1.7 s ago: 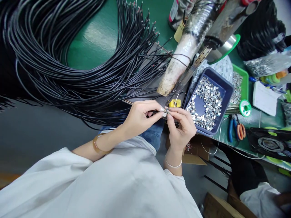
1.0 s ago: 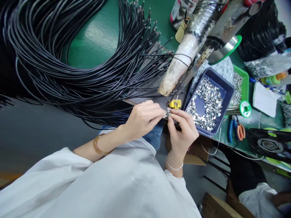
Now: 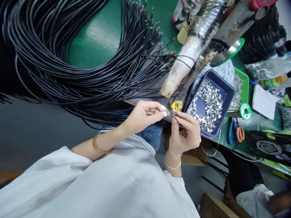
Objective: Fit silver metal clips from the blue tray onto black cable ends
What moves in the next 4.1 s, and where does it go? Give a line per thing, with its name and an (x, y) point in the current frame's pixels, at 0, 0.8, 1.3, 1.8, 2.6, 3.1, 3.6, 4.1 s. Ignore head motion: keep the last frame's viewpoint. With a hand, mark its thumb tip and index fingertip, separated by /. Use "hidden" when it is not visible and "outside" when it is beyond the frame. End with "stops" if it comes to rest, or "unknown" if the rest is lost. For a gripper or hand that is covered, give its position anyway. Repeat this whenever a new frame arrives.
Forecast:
black cable: (155, 110) (155, 106) (157, 105) (157, 105) (155, 110) (155, 109) (157, 108) (156, 114)
silver metal clip: (168, 113) (169, 108) (169, 105) (169, 106) (169, 112) (170, 110) (172, 106) (169, 113)
left hand: (170, 117)/(166, 116) (168, 110)/(166, 112) (169, 108)/(169, 109) (168, 107)/(168, 109) (167, 115)/(162, 118) (166, 112)/(167, 114) (169, 109)/(168, 111) (169, 116)/(167, 116)
right hand: (173, 118)/(175, 118) (170, 114)/(171, 116) (171, 111)/(172, 110) (170, 111)/(171, 111) (172, 114)/(173, 115) (191, 121)/(201, 118) (170, 109)/(171, 110) unknown

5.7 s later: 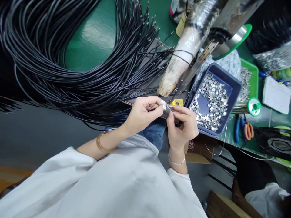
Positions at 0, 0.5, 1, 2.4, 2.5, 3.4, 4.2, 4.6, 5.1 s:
black cable: (154, 109) (153, 108) (150, 128) hidden hidden hidden hidden hidden hidden
silver metal clip: (167, 106) (167, 106) (162, 130) hidden hidden hidden hidden hidden hidden
black cable: hidden hidden hidden (151, 112) (151, 112) (156, 119) (153, 116) (151, 112) (151, 112)
silver metal clip: hidden hidden hidden (197, 114) (181, 118) (170, 121) (167, 116) (167, 114) (166, 114)
thin silver solder wire: (218, 154) (218, 152) hidden (217, 163) (217, 164) (219, 160) (217, 159) stops
left hand: (167, 108)/(165, 112) (166, 108)/(166, 111) (156, 128)/(158, 130) (165, 118)/(162, 115) (165, 118)/(162, 115) (175, 126)/(161, 133) (164, 120)/(163, 124) (168, 117)/(162, 121) (165, 117)/(163, 116)

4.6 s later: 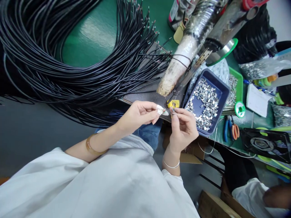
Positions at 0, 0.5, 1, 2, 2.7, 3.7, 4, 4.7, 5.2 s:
black cable: (151, 110) (151, 110) (153, 107) (155, 104) (153, 105) (151, 106) (151, 104) stops
silver metal clip: (165, 112) (164, 113) (166, 108) (167, 104) (167, 105) (167, 106) (167, 103) (167, 105) (165, 104)
thin silver solder wire: (209, 153) (209, 152) (210, 151) (210, 147) (210, 147) (210, 149) (210, 146) stops
left hand: (167, 116)/(161, 119) (164, 116)/(162, 114) (165, 112)/(164, 112) (165, 106)/(165, 108) (165, 109)/(165, 111) (162, 108)/(165, 111) (163, 105)/(167, 107) (161, 108)/(165, 109) (159, 105)/(165, 108)
right hand: (174, 116)/(173, 115) (167, 119)/(169, 119) (167, 116)/(168, 117) (167, 113)/(169, 112) (167, 114)/(168, 113) (167, 113)/(167, 113) (167, 111)/(167, 109) (168, 112)/(169, 111) (167, 112)/(168, 113)

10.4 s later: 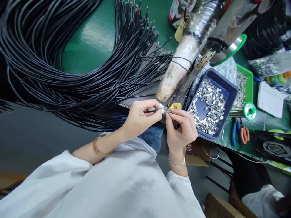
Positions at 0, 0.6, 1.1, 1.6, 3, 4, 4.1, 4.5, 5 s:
black cable: (152, 111) (151, 112) (151, 112) (150, 115) (152, 110) (120, 91) (112, 92) hidden hidden
thin silver solder wire: (215, 157) (216, 155) (217, 158) (216, 161) (217, 155) (203, 123) (204, 127) (210, 143) (216, 161)
left hand: (163, 112)/(163, 114) (163, 114)/(163, 116) (163, 114)/(165, 115) (165, 115)/(161, 118) (163, 111)/(163, 116) (126, 88)/(131, 87) (122, 90)/(125, 89) (130, 120)/(131, 111) (161, 118)/(158, 118)
right hand: (167, 114)/(168, 114) (167, 118)/(169, 119) (168, 119)/(170, 121) (182, 122)/(189, 121) (167, 115)/(168, 116) (179, 129)/(184, 128) unknown

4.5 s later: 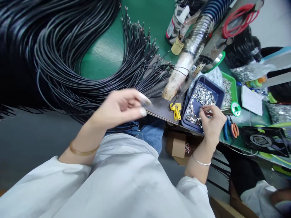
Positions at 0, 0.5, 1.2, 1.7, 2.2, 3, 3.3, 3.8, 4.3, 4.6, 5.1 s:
black cable: hidden (155, 111) (159, 116) (160, 117) (159, 117) (160, 115) (159, 117) (157, 110) (159, 108) stops
silver metal clip: hidden (205, 107) (172, 113) (174, 116) (172, 117) (172, 115) (169, 119) (170, 112) (172, 109) stops
thin silver solder wire: (207, 133) (213, 149) (214, 146) (214, 145) (213, 144) (212, 144) (212, 143) (212, 143) (213, 141) stops
left hand: (148, 112)/(148, 106) (168, 113)/(164, 113) (176, 121)/(171, 118) (170, 117)/(164, 128) (172, 121)/(165, 128) (171, 119)/(170, 119) (170, 121)/(166, 123) (170, 114)/(167, 116) (171, 111)/(169, 113) (170, 108)/(170, 111) (170, 110)/(168, 112)
right hand: (202, 110)/(203, 113) (204, 106)/(205, 110) (173, 116)/(172, 115) (176, 117)/(175, 117) (175, 118)/(173, 116) (175, 119)/(174, 116) (175, 120)/(177, 118) (177, 118)/(178, 118) (171, 115)/(173, 116) (171, 112)/(173, 111) (172, 112)/(173, 112)

